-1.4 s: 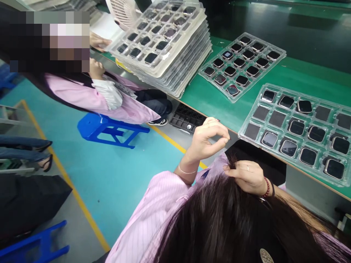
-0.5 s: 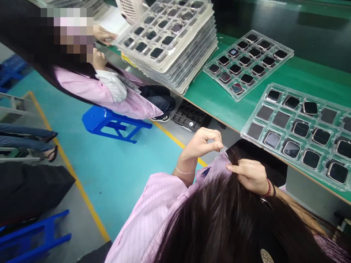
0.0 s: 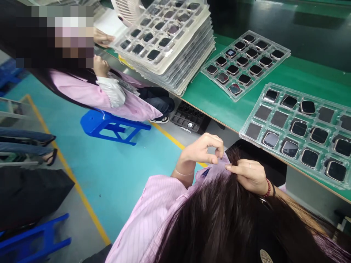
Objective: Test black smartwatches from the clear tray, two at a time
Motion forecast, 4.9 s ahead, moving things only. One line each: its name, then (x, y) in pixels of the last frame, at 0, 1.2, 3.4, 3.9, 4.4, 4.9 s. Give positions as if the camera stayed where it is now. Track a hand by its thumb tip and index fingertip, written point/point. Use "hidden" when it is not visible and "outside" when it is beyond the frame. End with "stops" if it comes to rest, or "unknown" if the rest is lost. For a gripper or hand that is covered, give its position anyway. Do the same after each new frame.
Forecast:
left hand: (221, 166)/(219, 160) (230, 148)/(224, 154) (225, 228)/(237, 257) (264, 182)/(259, 188) (219, 166)/(244, 164) (252, 177)/(252, 179)
right hand: (235, 170)/(226, 170) (239, 167)/(231, 168) outside (311, 200)/(295, 204) outside/(297, 194) (282, 195)/(274, 196)

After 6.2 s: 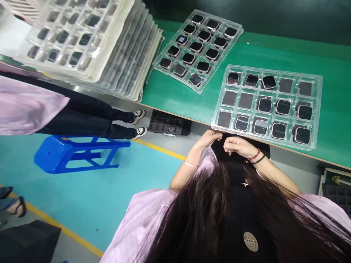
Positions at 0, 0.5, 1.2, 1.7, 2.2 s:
right hand: (225, 147)/(226, 150) (228, 161)/(229, 163) (233, 156)/(235, 161) (237, 169)/(238, 169) (242, 157)/(236, 162)

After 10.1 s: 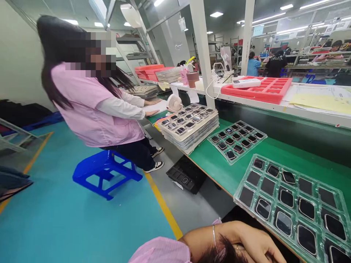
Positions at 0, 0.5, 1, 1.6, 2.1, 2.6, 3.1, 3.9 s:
black square smartwatch: (287, 198) (287, 198) (287, 198) (293, 188) (292, 164) stops
black square smartwatch: (307, 209) (307, 209) (307, 209) (311, 197) (311, 171) (307, 171) (306, 172) (311, 173)

